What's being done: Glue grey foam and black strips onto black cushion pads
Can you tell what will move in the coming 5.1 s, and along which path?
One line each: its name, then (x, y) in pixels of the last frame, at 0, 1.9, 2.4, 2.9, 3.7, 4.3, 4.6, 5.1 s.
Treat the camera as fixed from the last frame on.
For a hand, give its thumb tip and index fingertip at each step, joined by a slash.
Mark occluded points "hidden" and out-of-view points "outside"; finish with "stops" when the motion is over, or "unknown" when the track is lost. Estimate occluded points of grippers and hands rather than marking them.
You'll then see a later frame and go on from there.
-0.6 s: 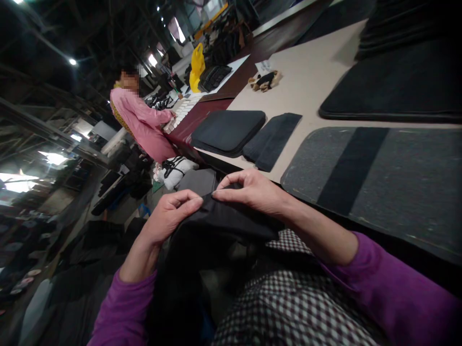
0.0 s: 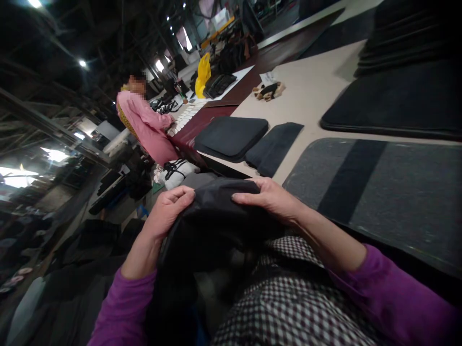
black lining fabric with printed logos: (215, 213) (209, 211) (217, 216) (213, 211) (193, 206) (197, 210) (202, 204) (210, 190)
left hand: (195, 193)/(196, 200) (159, 202)/(175, 191) (174, 217)/(181, 195) (174, 216)/(182, 208) (149, 194)/(150, 185) (144, 181)/(151, 180) (155, 176)/(159, 178) (173, 167)/(174, 172)
right hand: (234, 200)/(228, 195) (240, 194)/(234, 187) (241, 189)/(232, 189) (217, 171)/(218, 172) (233, 160)/(237, 152) (240, 168)/(252, 173) (247, 175)/(256, 182) (250, 182)/(254, 189)

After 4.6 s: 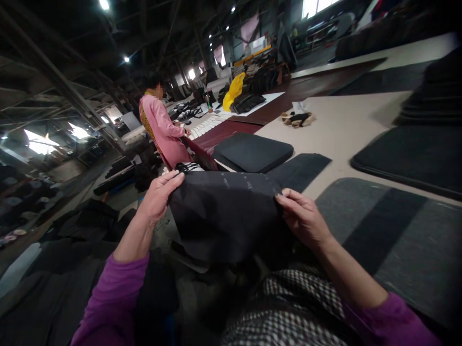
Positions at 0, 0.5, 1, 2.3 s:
black lining fabric with printed logos: (224, 213) (230, 202) (227, 196) (230, 213)
left hand: (187, 176)/(186, 177) (201, 170)/(198, 175) (207, 163)/(203, 167) (218, 160)/(211, 166)
right hand: (276, 196)/(282, 206) (273, 203)/(275, 212) (258, 219)/(263, 232) (257, 246)/(254, 257)

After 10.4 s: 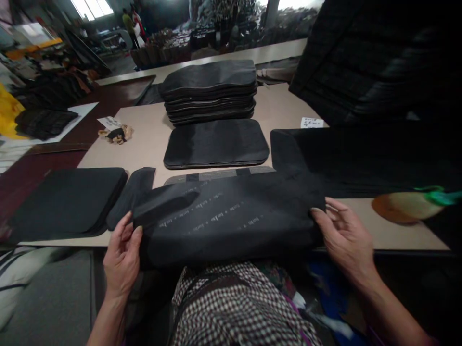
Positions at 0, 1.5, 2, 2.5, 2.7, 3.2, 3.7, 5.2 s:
black lining fabric with printed logos: (227, 217) (226, 209) (225, 210) (234, 209) (233, 209) (229, 213) (227, 212) (227, 210)
left hand: (141, 231)/(129, 215) (171, 201)/(169, 190) (171, 202)/(169, 193) (228, 229)/(223, 208) (225, 245)/(216, 222) (152, 251)/(162, 231) (183, 226)/(188, 207) (206, 216)/(208, 200)
right hand: (312, 213)/(316, 198) (273, 191)/(272, 182) (274, 197)/(265, 188) (267, 203)/(262, 194) (267, 205)/(261, 195) (267, 201)/(263, 193) (267, 200)/(262, 194) (275, 236)/(270, 226)

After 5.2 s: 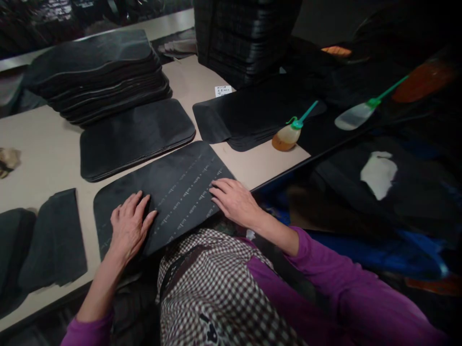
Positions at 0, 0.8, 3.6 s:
left hand: (152, 212)/(150, 196) (170, 226)/(155, 204) (107, 233)/(96, 230)
right hand: (214, 199)/(209, 193) (211, 201)/(204, 179) (206, 156)/(210, 145)

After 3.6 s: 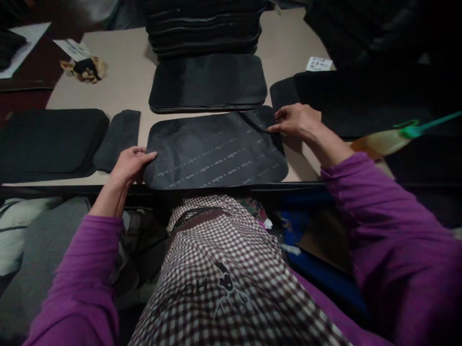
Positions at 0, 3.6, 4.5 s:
grey and black pad with black strip: hidden outside (222, 152)
right hand: (265, 129)/(276, 120) (257, 140)/(245, 137) (274, 157)/(280, 143)

